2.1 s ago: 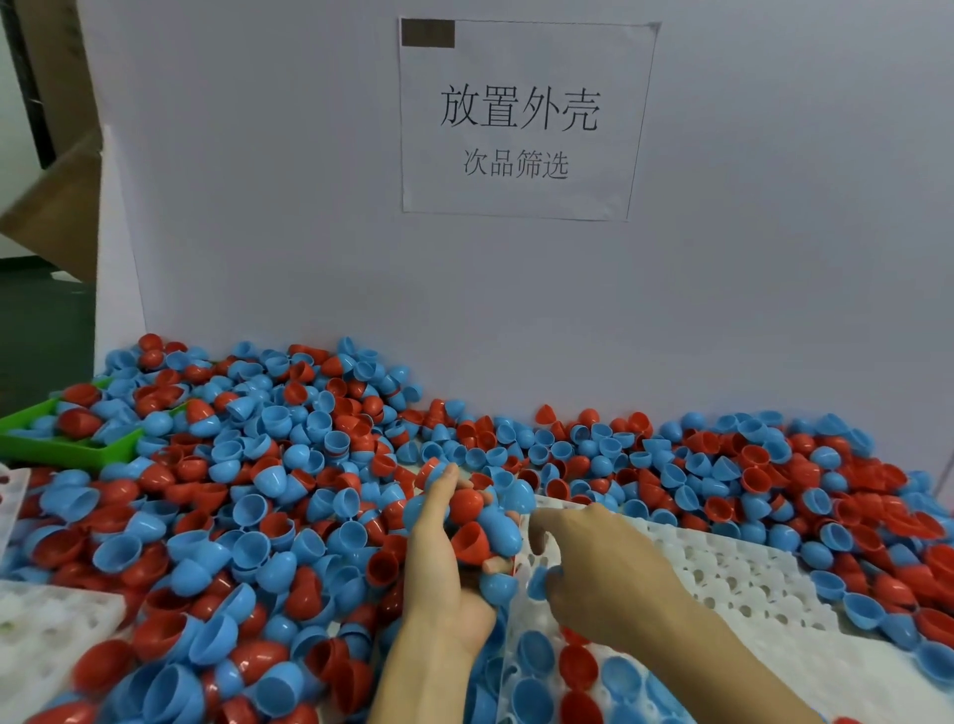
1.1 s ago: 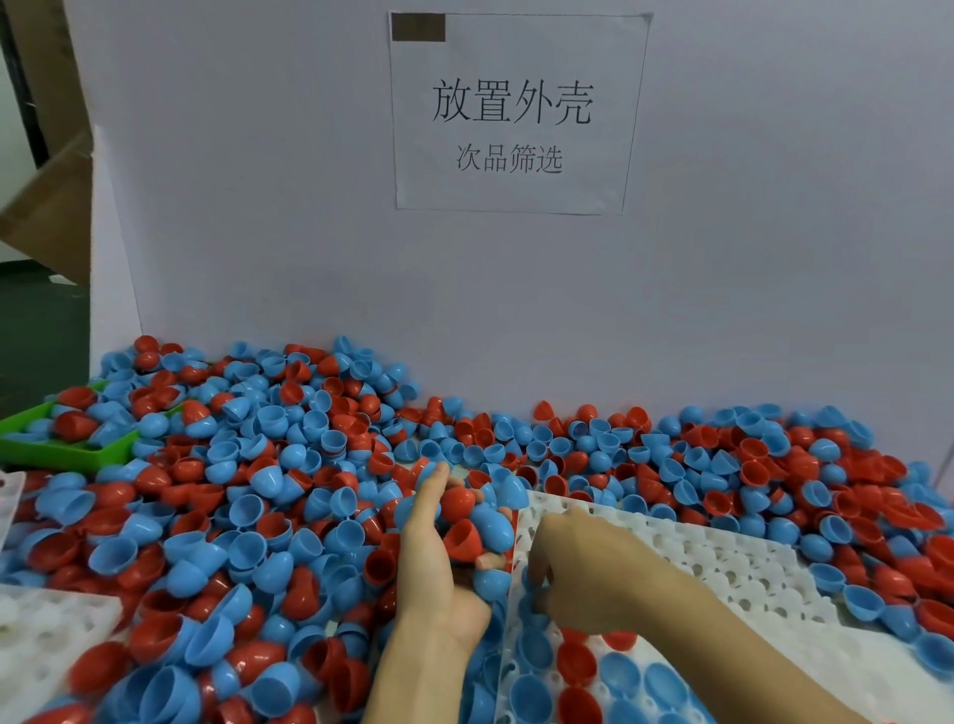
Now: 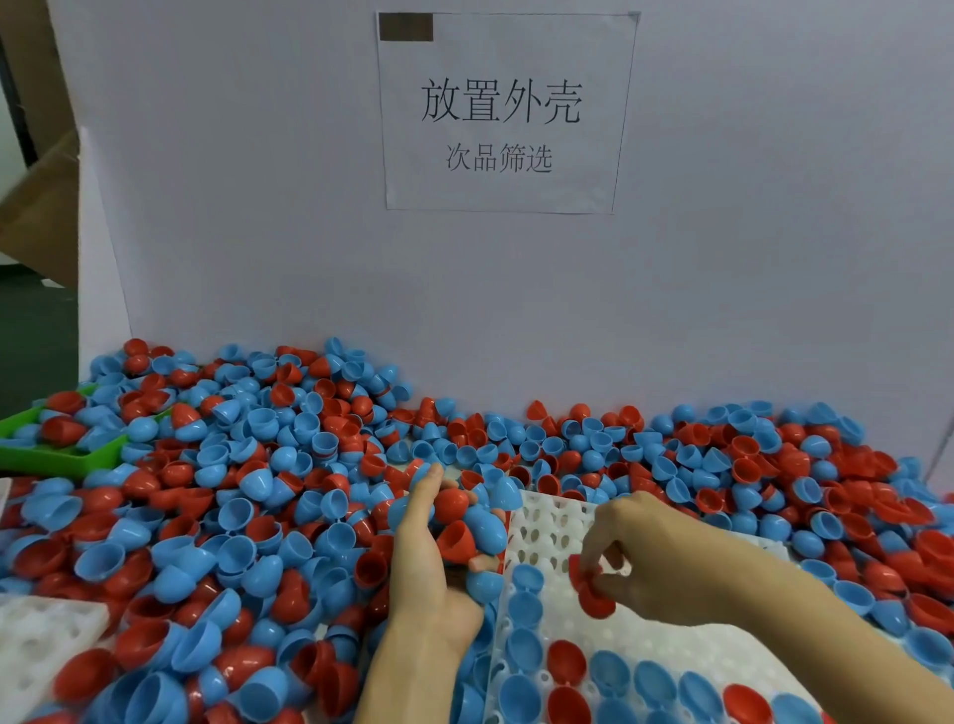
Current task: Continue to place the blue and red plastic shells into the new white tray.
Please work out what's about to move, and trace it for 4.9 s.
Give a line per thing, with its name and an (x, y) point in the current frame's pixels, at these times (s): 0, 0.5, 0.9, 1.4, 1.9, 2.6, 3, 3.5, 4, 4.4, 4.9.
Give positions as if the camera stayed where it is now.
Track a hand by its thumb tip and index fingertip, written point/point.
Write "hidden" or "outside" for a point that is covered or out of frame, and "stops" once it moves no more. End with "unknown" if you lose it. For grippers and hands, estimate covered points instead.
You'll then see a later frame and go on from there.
handful of blue and red shells: (462, 528) (462, 528) (462, 530) (462, 529) (465, 531) (464, 528) (465, 531) (468, 532) (482, 532) (511, 536) (508, 523)
red hinged shell pair: (590, 587) (579, 570) (564, 602) (562, 596) (574, 562) (564, 605) (563, 598) (558, 615) (566, 604) stops
red plastic shell: (456, 542) (455, 543) (456, 543) (456, 544) (459, 544) (459, 543) (459, 546) (462, 545) (476, 547) (502, 553) (504, 542)
red plastic shell: (452, 505) (450, 506) (450, 506) (450, 506) (453, 507) (452, 506) (455, 507) (457, 508) (475, 507) (506, 508) (496, 500)
left hand: (446, 460)/(469, 491) (449, 461)/(465, 488) (450, 462)/(466, 485) (446, 461)/(470, 491) (449, 461)/(471, 493) (449, 461)/(473, 490) (451, 461)/(469, 490) (451, 462)/(472, 492) (473, 462)/(494, 493) (507, 462)/(531, 493) (505, 456)/(510, 486)
right hand: (583, 577)/(565, 569) (597, 566)/(560, 557) (601, 565)/(571, 569) (588, 571)/(537, 593) (574, 579)/(557, 558) (559, 593)/(554, 587) (567, 580)/(576, 591) (564, 590)/(556, 582) (532, 509)/(529, 484) (560, 489)/(565, 464) (535, 529)/(545, 504)

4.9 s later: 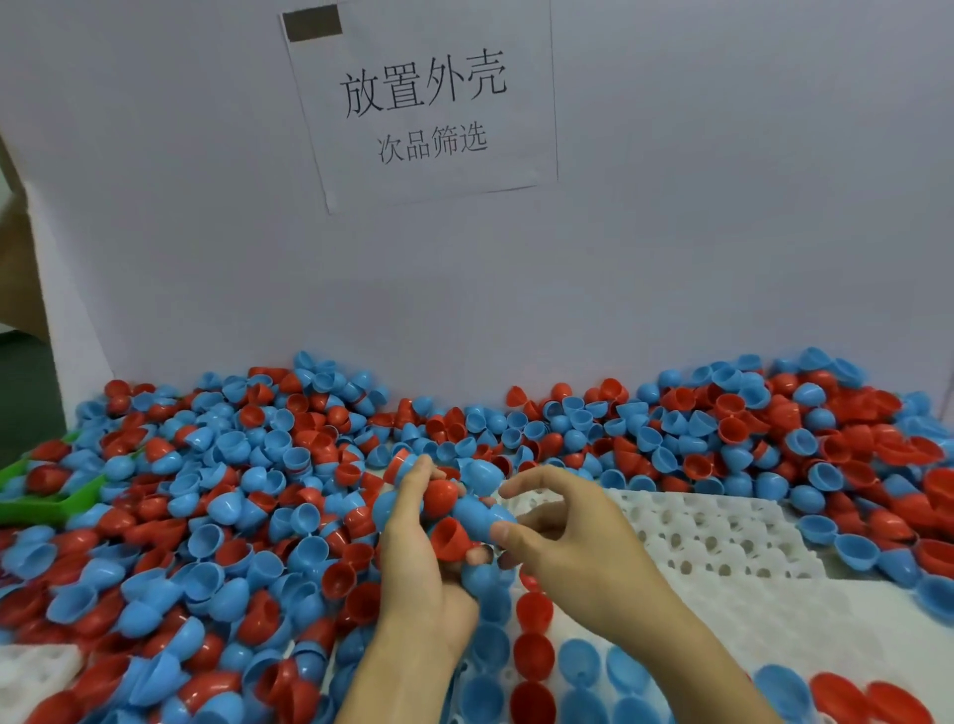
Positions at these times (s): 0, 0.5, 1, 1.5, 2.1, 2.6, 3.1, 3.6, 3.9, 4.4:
handful of blue and red shells: (453, 519) (449, 536) (441, 535) (444, 536) (471, 542) (483, 548) (475, 544) (483, 551) (475, 544) (453, 533)
blue plastic shell: (499, 521) (530, 505) (575, 483) hidden hidden hidden hidden hidden hidden hidden
blue hinged shell pair: hidden (486, 489) (478, 489) (482, 492) (513, 497) (532, 502) (532, 503) (533, 502) (548, 494) (578, 599)
red plastic shell: (450, 539) (443, 562) (436, 560) (438, 561) (453, 573) (467, 578) (458, 575) (467, 580) (463, 572) (443, 560)
red plastic shell: hidden hidden hidden hidden hidden hidden hidden hidden (447, 469) (410, 466)
red plastic shell: (440, 497) (437, 513) (428, 511) (433, 514) (463, 514) (482, 524) (472, 518) (483, 525) (475, 515) (446, 506)
left hand: (443, 451)/(455, 480) (429, 463)/(456, 493) (422, 463)/(448, 494) (431, 463)/(457, 493) (464, 467)/(490, 492) (488, 475)/(519, 508) (473, 472)/(500, 503) (491, 475)/(525, 510) (477, 467)/(501, 506) (446, 462)/(466, 493)
right hand: (486, 521)/(495, 494) (519, 489)/(523, 500) (535, 501)/(542, 448) (555, 479)/(574, 411) (526, 490)/(536, 464) (552, 476)/(529, 463) (512, 505)/(530, 539) (539, 510)/(543, 489) (552, 499)/(541, 476) (576, 590)/(572, 571)

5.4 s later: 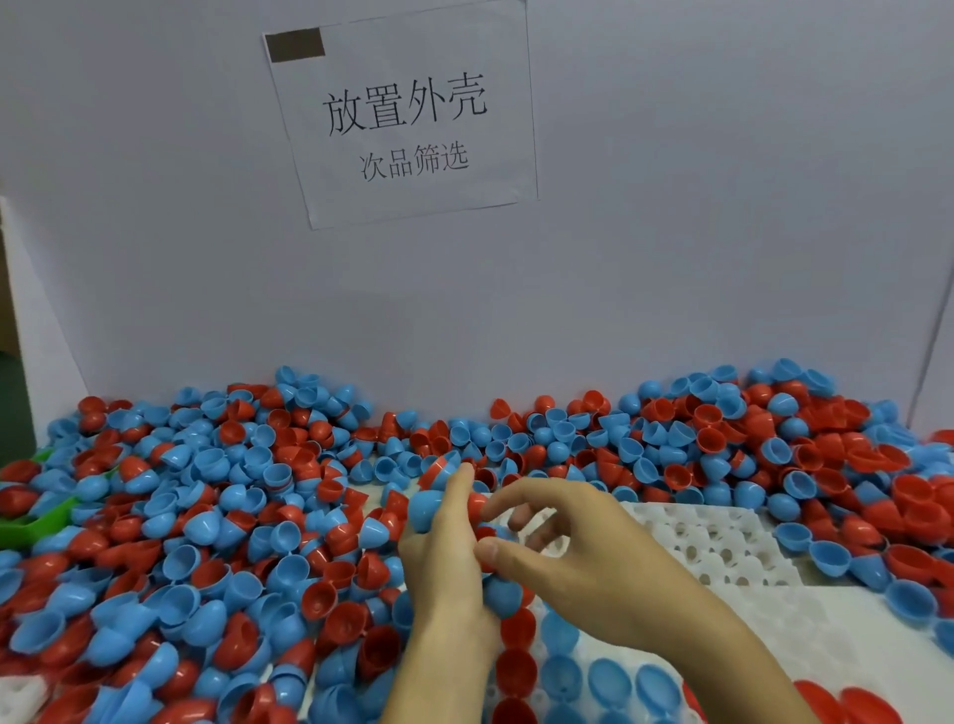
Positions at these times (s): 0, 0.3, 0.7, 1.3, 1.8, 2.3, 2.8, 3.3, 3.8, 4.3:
handful of blue and red shells: (471, 527) (468, 535) (461, 541) (471, 544) (514, 559) (511, 559) (516, 566) (432, 545) stops
red plastic shell: (469, 539) (482, 528) (477, 519) hidden hidden hidden hidden hidden hidden hidden
red plastic shell: (437, 472) (424, 473) (426, 477) (435, 481) (507, 487) (530, 476) (542, 488) (481, 262) hidden hidden
red plastic shell: (479, 508) (465, 507) (470, 510) (476, 516) (533, 544) (520, 532) (519, 535) (422, 512) (410, 515) (415, 516)
left hand: (482, 460)/(488, 494) (462, 459)/(481, 495) (462, 462)/(488, 493) (468, 467)/(475, 496) (546, 482)/(556, 492) (534, 478)/(536, 494) (531, 465)/(562, 501) (425, 465)/(441, 498) (413, 472)/(425, 505) (413, 473)/(424, 495)
right hand: (472, 537)/(470, 513) (487, 511)/(478, 514) (459, 530)/(461, 521) (562, 456)/(610, 363) (510, 485)/(497, 467) (536, 476)/(529, 486) (518, 501)/(527, 448) (560, 453)/(583, 369) (509, 533)/(481, 514) (479, 558)/(484, 550)

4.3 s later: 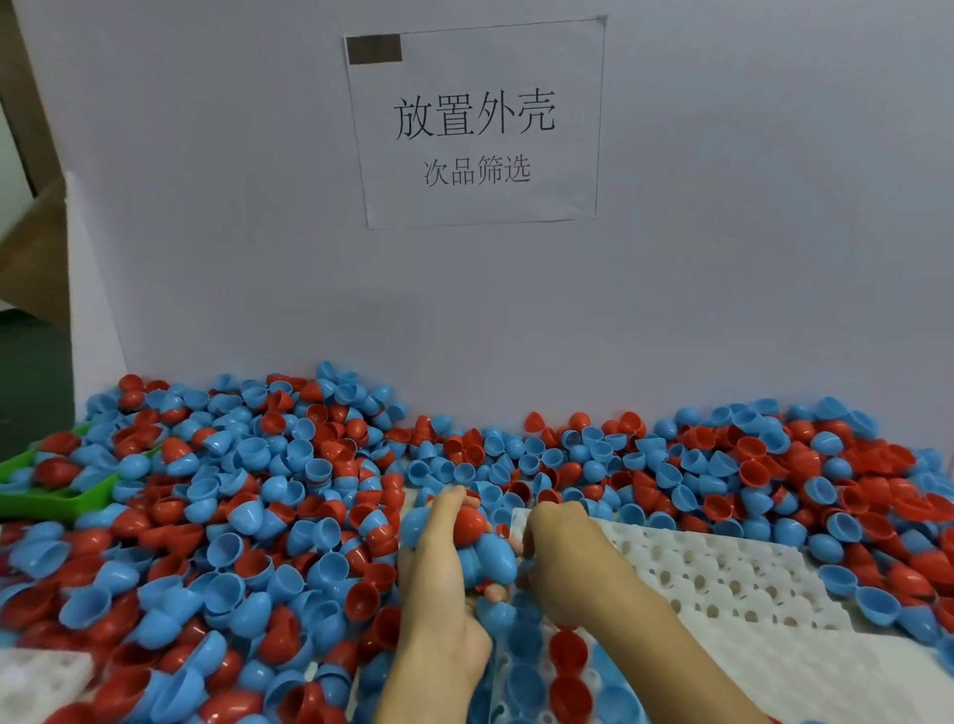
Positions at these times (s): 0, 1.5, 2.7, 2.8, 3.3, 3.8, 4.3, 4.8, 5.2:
handful of blue and red shells: (480, 555) (551, 585) (537, 577) (538, 577) (568, 617) (575, 605) (562, 588) (543, 583) (542, 584)
red plastic shell: (468, 525) (561, 541) (205, 225) (95, 254) hidden hidden hidden hidden hidden
blue plastic shell: hidden hidden hidden hidden hidden (594, 491) (614, 508) (636, 506) (594, 488)
blue hinged shell pair: hidden hidden hidden hidden hidden hidden (584, 532) (566, 517) (563, 523)
left hand: (469, 482)/(476, 505) (571, 492)/(575, 509) (556, 508)/(545, 519) (558, 510)/(549, 522) (597, 509)/(602, 533) (609, 520)/(604, 522) (609, 530)/(588, 531) (564, 514)/(551, 535) (568, 517)/(558, 532)
right hand: (522, 573)/(529, 565) (533, 553)/(527, 509) (593, 498)/(638, 388) (590, 490)/(626, 404) (548, 564)/(535, 509) (604, 494)/(576, 476) (596, 493)/(593, 487) (628, 499)/(614, 490) (601, 484)/(653, 381)

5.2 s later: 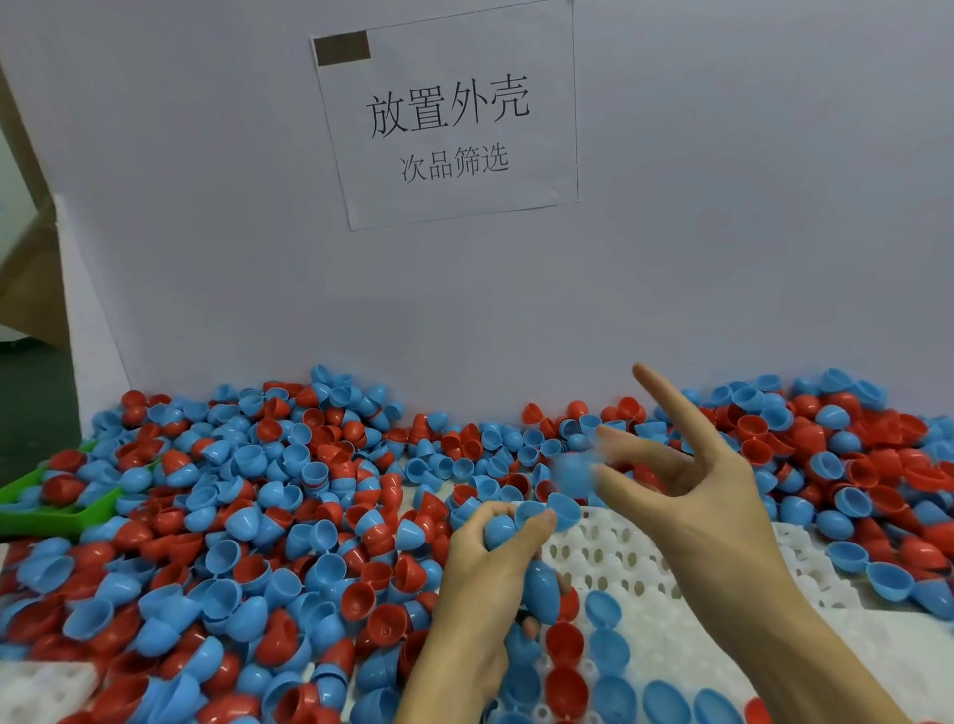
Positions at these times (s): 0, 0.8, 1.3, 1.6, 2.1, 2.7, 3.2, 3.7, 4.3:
handful of blue and red shells: (532, 575) (536, 573) (532, 575) (515, 563) (534, 559) (552, 576) (539, 571) (531, 572) (522, 570)
blue hinged shell pair: (547, 512) (564, 533) (628, 560) (646, 637) stops
blue plastic shell: hidden hidden hidden hidden (553, 555) (561, 514) (595, 507) (656, 569) hidden
blue plastic shell: hidden hidden hidden hidden (554, 615) (555, 635) (543, 630) (540, 632) (530, 630)
left hand: (556, 506)/(547, 522) (558, 485)/(556, 533) (549, 483)/(547, 528) (501, 479)/(529, 507) (525, 500)/(542, 507) (533, 479)/(569, 503) (544, 484)/(552, 512) (534, 486)/(544, 514) (524, 488)/(527, 508)
right hand: (582, 471)/(629, 362) (562, 540)/(570, 509) (616, 554)/(608, 551) (648, 641)/(629, 617) (568, 549)/(564, 526) (589, 500)/(567, 472) (579, 502)/(572, 488) (623, 453)/(644, 366) (575, 654)/(569, 613)

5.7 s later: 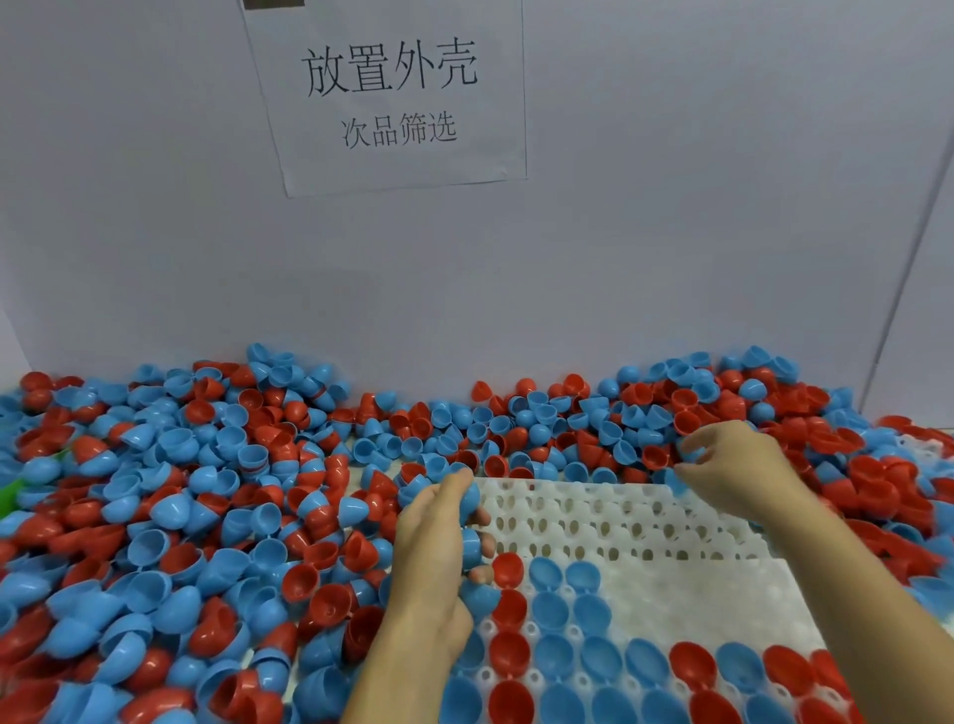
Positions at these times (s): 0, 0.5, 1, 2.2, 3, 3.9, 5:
handful of blue and red shells: (473, 546) (472, 546) (479, 549) (499, 558) (461, 531) (443, 515) (515, 486)
blue plastic shell: (677, 478) (711, 408) hidden hidden hidden hidden hidden
blue plastic shell: (480, 599) (482, 598) (483, 601) (497, 616) (489, 573) hidden hidden
left hand: (474, 467)/(482, 488) (470, 466)/(475, 492) (480, 464)/(487, 499) (485, 439)/(547, 498) (459, 474)/(464, 482) (436, 480)/(448, 479) (499, 458)/(519, 472)
right hand: (681, 468)/(678, 444) (730, 394)/(725, 378) (522, 453)/(498, 434) (501, 501)/(507, 466) (489, 546)/(489, 520) (518, 497)/(519, 343) (515, 489)/(517, 454)

